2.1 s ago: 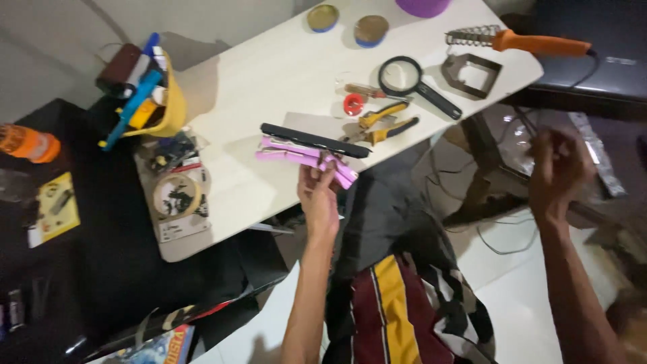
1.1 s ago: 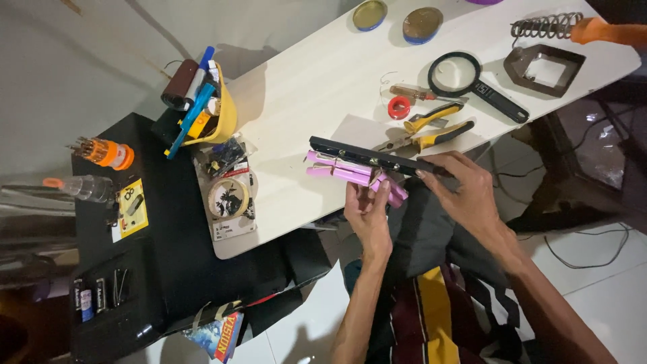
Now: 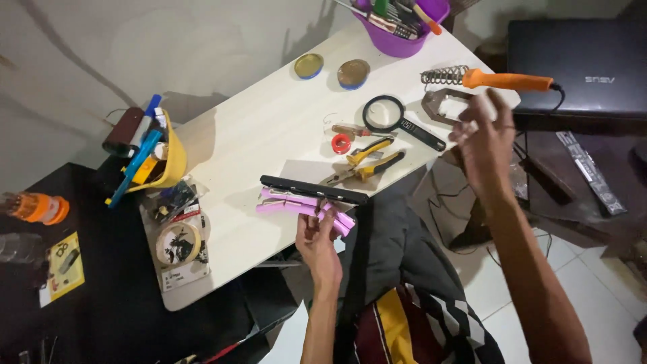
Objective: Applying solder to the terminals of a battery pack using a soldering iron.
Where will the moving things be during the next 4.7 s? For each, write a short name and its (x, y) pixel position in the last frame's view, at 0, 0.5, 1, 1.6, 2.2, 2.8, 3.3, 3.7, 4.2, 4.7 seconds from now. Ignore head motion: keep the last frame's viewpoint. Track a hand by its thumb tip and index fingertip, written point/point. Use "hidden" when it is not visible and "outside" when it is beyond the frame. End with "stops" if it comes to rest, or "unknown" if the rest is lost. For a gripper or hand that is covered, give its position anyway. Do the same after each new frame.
battery pack with pink cells and black casing: (310, 201) (308, 198) (309, 196) (309, 194) (306, 188) (304, 184) stops
orange soldering iron: (491, 80) (493, 79) (474, 191) (386, 182) (378, 163) (401, 206) (375, 213) (382, 211) (383, 167) (361, 144)
left hand: (330, 213)/(318, 203) (326, 209)/(318, 200) (327, 205)/(319, 210) (318, 200)/(318, 199) (304, 187)/(311, 190) (306, 182)/(313, 186) (302, 179)/(307, 189) (301, 178)/(307, 188) (305, 178)/(313, 188) (300, 184)/(309, 186)
right hand: (475, 98)/(484, 90) (502, 75)/(491, 83) (497, 204)/(491, 186) (401, 181)/(384, 173) (394, 161)/(380, 156) (407, 206)/(404, 200) (367, 218)/(374, 206) (380, 214)/(384, 204) (360, 186)/(372, 178) (349, 158)/(350, 151)

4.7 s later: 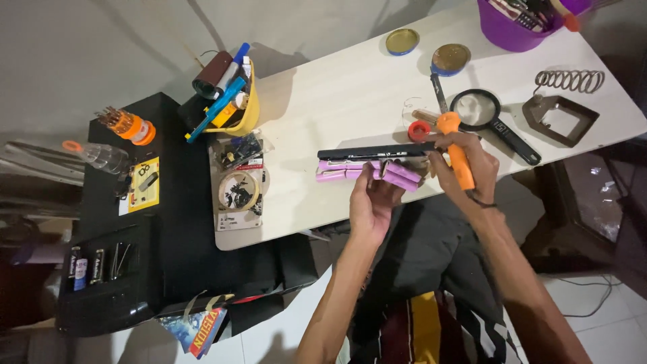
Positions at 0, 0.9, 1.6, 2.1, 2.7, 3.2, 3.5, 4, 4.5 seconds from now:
battery pack with pink cells and black casing: (372, 162) (385, 175) (387, 177) (386, 177) (390, 173) (390, 176) (397, 173) (397, 168) (397, 168)
orange soldering iron: (452, 136) (468, 141) (474, 146) (471, 149) (471, 144) (468, 145) (471, 146) (468, 139) (505, 193)
left hand: (369, 163)/(377, 167) (386, 182)/(386, 194) (389, 181)/(390, 190) (371, 176)/(391, 179) (374, 172)/(392, 181) (411, 208)/(413, 195) (399, 186)/(394, 159) (389, 176)/(396, 154) (387, 172)/(393, 157)
right hand: (433, 149)/(439, 141) (443, 149)/(454, 140) (439, 158)/(459, 139) (450, 159)/(456, 146) (452, 152)/(457, 145) (452, 151)/(456, 140) (451, 153)/(455, 143) (449, 150)/(454, 137) (501, 201)/(511, 172)

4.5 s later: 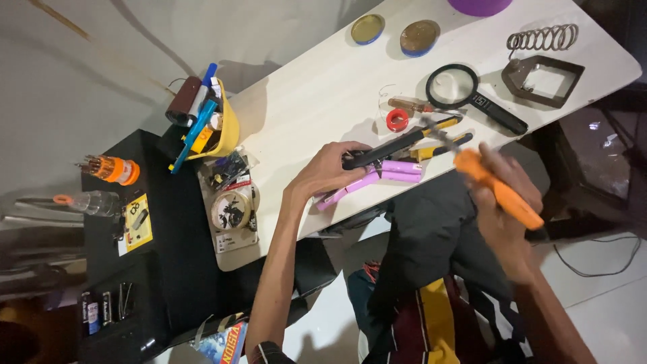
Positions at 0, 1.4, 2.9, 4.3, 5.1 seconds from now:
orange soldering iron: (483, 175) (405, 222) (397, 223) stops
right hand: (480, 184)/(486, 152) (392, 224)/(391, 212) (385, 235)/(380, 225) (386, 231)/(378, 218) (383, 234)/(378, 219)

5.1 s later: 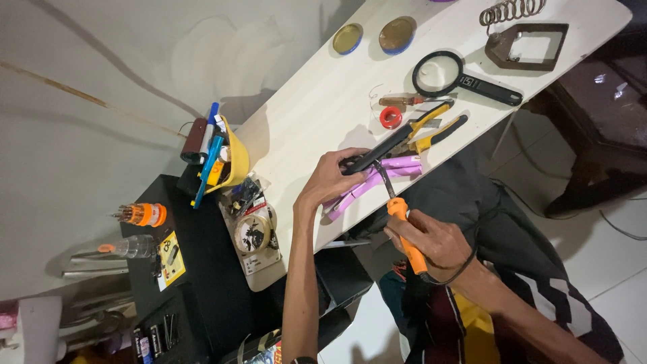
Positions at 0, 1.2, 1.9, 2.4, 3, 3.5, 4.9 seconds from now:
left hand: (367, 176)/(372, 151) (360, 174)/(361, 159) stops

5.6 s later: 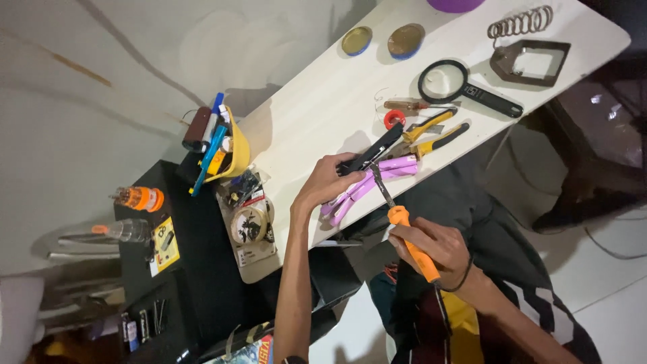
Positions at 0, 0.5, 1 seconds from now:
battery pack with pink cells and black casing: (368, 167) (366, 169) (353, 173)
orange soldering iron: (404, 226) (408, 229) (551, 153)
left hand: (360, 172)/(361, 158) (365, 173)/(360, 159) (357, 174)/(359, 171)
right hand: (395, 236)/(388, 232) (395, 239)/(390, 232) (561, 153)/(559, 150)

